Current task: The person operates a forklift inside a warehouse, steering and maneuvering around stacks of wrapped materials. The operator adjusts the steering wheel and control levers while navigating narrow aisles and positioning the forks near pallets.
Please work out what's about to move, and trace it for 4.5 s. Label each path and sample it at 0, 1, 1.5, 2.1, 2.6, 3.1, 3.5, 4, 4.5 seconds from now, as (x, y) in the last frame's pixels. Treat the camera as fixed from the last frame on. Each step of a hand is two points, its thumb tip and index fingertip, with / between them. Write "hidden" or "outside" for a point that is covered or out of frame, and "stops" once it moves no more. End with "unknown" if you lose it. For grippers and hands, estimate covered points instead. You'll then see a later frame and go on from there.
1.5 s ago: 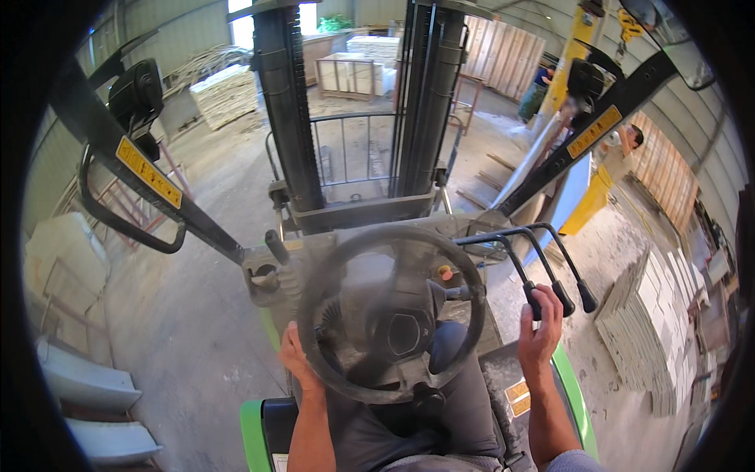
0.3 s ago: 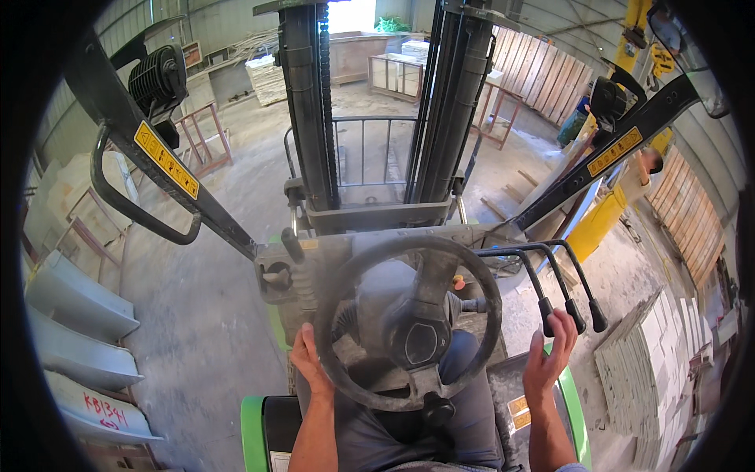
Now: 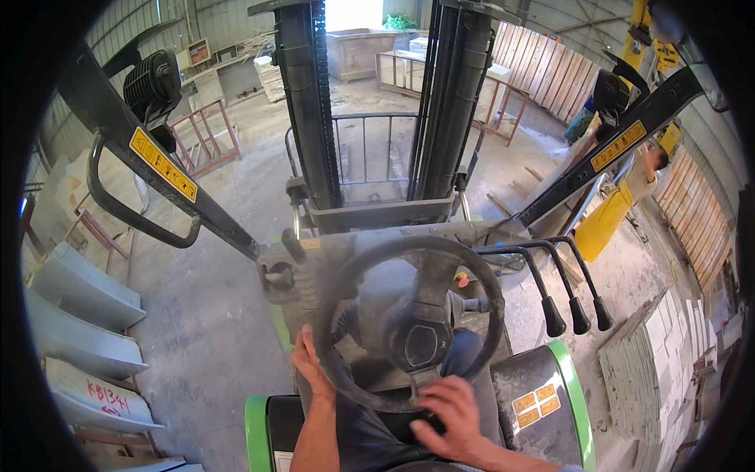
black steering wheel: (409, 323) (396, 312) (403, 327) (410, 329) (398, 319) (400, 315) (408, 312) (409, 301) (412, 269)
green and black forklift: (383, 250) (410, 234) (430, 243) (432, 235) (436, 235) (424, 234) (416, 237) (439, 223) (415, 195)
left hand: (305, 329)/(320, 340) (308, 332)/(315, 331) (322, 351)/(317, 339) (293, 305)/(305, 314) (302, 310)/(304, 305) (302, 305)/(309, 308) (306, 303)/(314, 313) (318, 303)/(326, 304) (318, 261)/(327, 268)
right hand: (416, 422)/(423, 403) (467, 252)/(475, 246) (305, 371)/(315, 363) (517, 301)/(525, 297) (412, 427)/(424, 425) (333, 291)/(345, 290) (387, 415)/(396, 411) (351, 350)/(361, 341) (505, 228)/(511, 213)

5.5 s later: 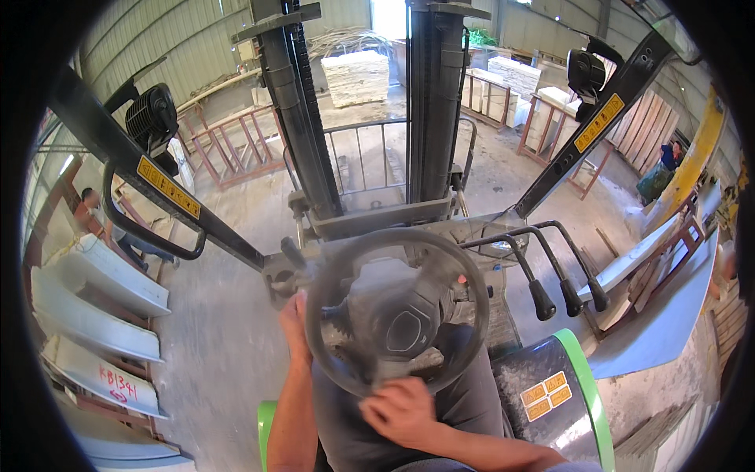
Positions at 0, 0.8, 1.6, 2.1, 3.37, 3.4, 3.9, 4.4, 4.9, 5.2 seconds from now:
black steering wheel: (398, 316) (375, 237) (364, 188) (364, 156) stops
first black control lever (lift): (541, 300) (541, 300) (541, 300) (541, 300) (541, 300) (541, 300) (395, 79) (390, 64) stops
second black control lever (tilt): (571, 297) (571, 297) (571, 297) (571, 297) (571, 297) (571, 297) (571, 297) (571, 297) (446, 104) (442, 80)
green and black forklift: (387, 242) (364, 129) (360, 101) (367, 106) (359, 98) (359, 98) (360, 93) (358, 79) stops
left hand: (300, 293)/(310, 307) (306, 168)/(313, 179) (311, 127)/(316, 136) (313, 121)/(316, 127) (315, 112)/(317, 116) (315, 113)/(317, 116) (319, 108)/(322, 109) (321, 102)/(324, 106) stops
right hand: (368, 407)/(369, 404) (405, 145)/(409, 141) (309, 124)/(312, 121) (437, 112)/(443, 107) (353, 93)/(355, 86) (358, 92)/(359, 85) (410, 103)/(409, 98) (407, 83)/(407, 79) (430, 85)/(432, 88) (426, 63)/(430, 65)

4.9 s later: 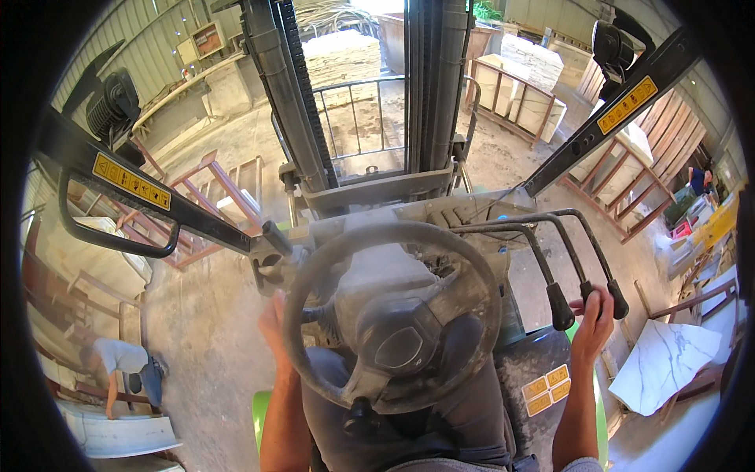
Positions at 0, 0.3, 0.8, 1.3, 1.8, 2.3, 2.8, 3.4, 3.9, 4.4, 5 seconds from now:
black steering wheel: (393, 319) (393, 319) (393, 319) (373, 300) (372, 286) (365, 263) (364, 232) (369, 219) (364, 201) (367, 185) (371, 173)
second black control lever (tilt): (589, 299) (593, 222) (535, 197) stops
green and black forklift: (387, 224) (380, 221) (387, 217) (384, 208) (382, 192) (375, 165) (373, 146) (365, 133) (363, 127) (362, 122) (362, 119)
left hand: (277, 292)/(291, 303) (280, 292)/(290, 297) (280, 290)/(287, 293) (273, 279)/(281, 296) (278, 260)/(287, 266) (275, 234)/(283, 241) (279, 215)/(285, 219) (285, 201)/(291, 204) (287, 189)/(287, 200) (288, 189)/(293, 188) (292, 169)/(300, 183)
right hand: (596, 294)/(591, 287) (606, 212)/(602, 207) (442, 343)/(448, 312) (344, 412)/(349, 405) (393, 198)/(401, 197) (399, 311)/(405, 309) (351, 125)/(360, 126) (423, 184)/(430, 179) (268, 191)/(277, 184) (418, 164)/(425, 162) (339, 229)/(346, 225)

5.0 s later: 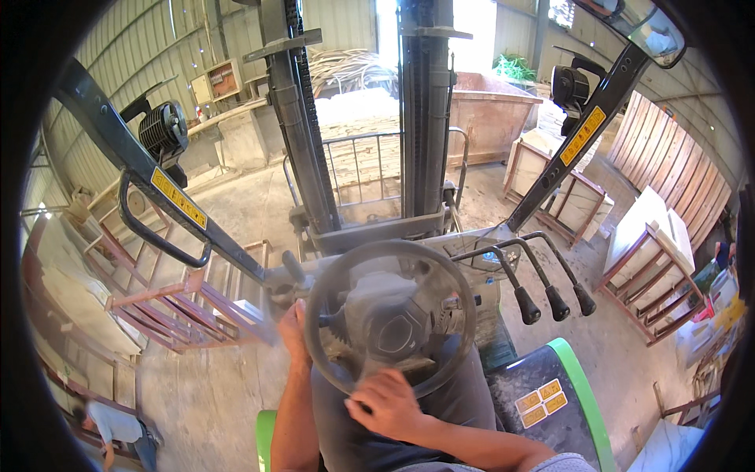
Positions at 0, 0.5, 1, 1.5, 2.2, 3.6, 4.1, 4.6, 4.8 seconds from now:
black steering wheel: (390, 322) (396, 315) (405, 261) stops
first black control lever (lift): (526, 306) (526, 306) (519, 242) (510, 247) (501, 258) (494, 247) stops
second black control lever (tilt): (557, 303) (557, 303) (557, 303) (557, 303) (557, 303) (506, 268) (506, 263) (506, 258) (511, 245)
green and black forklift: (383, 254) (384, 252) (386, 242) (384, 232) (383, 225) stops
left hand: (299, 300)/(308, 313) (309, 298)/(317, 309) (322, 286)/(328, 299) (329, 271)/(334, 284) (328, 259)/(332, 269) (332, 267)/(338, 272) (334, 264)/(341, 269) (338, 270)/(346, 276) (342, 269)/(348, 276)
right hand: (351, 400)/(360, 400) (434, 248)/(440, 247) (514, 231)/(521, 225) (507, 240)/(513, 233) (500, 237)/(504, 236) (504, 260)/(510, 255) (504, 260)/(508, 256) (503, 255)/(506, 250) (513, 237)/(518, 229)

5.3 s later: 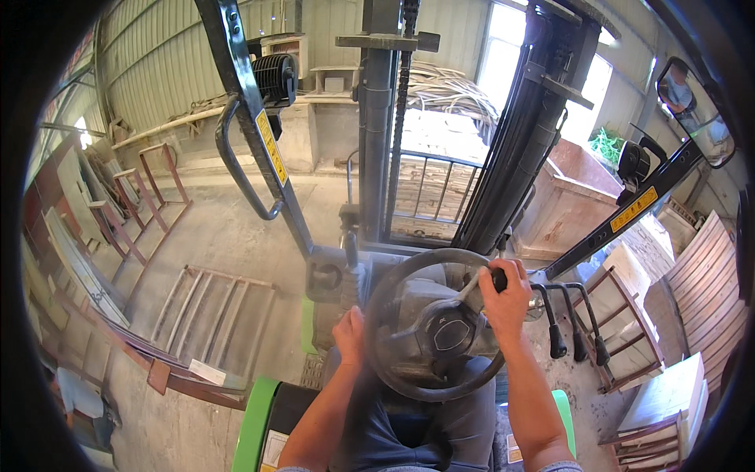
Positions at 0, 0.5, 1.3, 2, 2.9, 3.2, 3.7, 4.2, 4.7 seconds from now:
black steering wheel: (436, 326) (425, 330) (353, 422) outside outside outside (198, 418) (311, 367) (259, 310)
green and black forklift: (419, 269) (419, 274) (405, 309) (438, 391) (421, 350) (430, 350) (387, 337) (341, 296) (311, 300)
pallet stack of white stone slabs: (434, 168) (433, 177) (422, 194) (434, 219) (440, 214) (441, 209) (436, 194) (354, 150) (322, 149)
left hand: (354, 308)/(361, 318) (360, 315)/(366, 323) (322, 360)/(334, 364) (248, 418)/(266, 410) (254, 380)/(265, 370) (240, 358)/(255, 349) (217, 361)/(236, 364) (268, 322)/(267, 347) (285, 300)/(283, 326)
right hand: (484, 271)/(494, 261) (494, 272)/(501, 267) (458, 295)/(468, 287) outside (467, 435)/(498, 434) outside outside outside/(505, 468) (572, 283)/(580, 276)

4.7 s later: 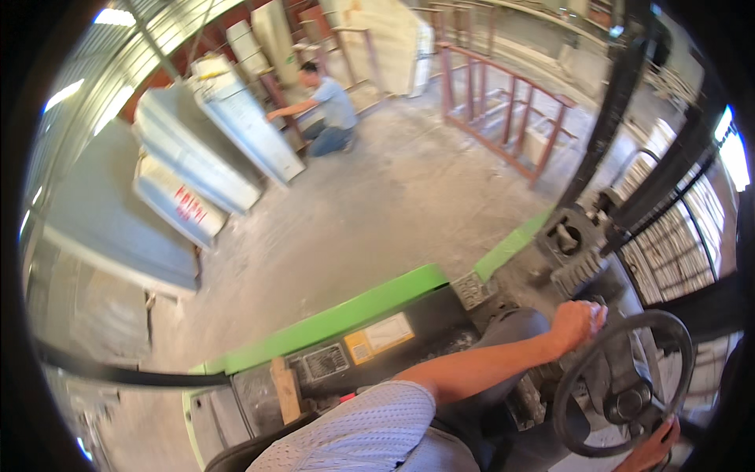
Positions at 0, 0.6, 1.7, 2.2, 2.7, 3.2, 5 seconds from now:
black steering wheel: (625, 385) (593, 396) outside outside (182, 457) (181, 451) outside
green and black forklift: (613, 319) (569, 312) (349, 416) (251, 435) outside (205, 457) (150, 430)
pallet stack of white stone slabs: (672, 230) (640, 218) (372, 393) (231, 426) outside (192, 469) (119, 416)
left hand: (602, 310)/(591, 320) (568, 310)/(557, 319) (356, 413)/(356, 413) (263, 426)/(264, 424) (198, 397)/(205, 394) (202, 386)/(210, 397) (143, 428)/(150, 429)
right hand: (673, 414)/(678, 412) (629, 452)/(629, 450) outside (236, 462)/(233, 460) (156, 425)/(158, 429) outside outside

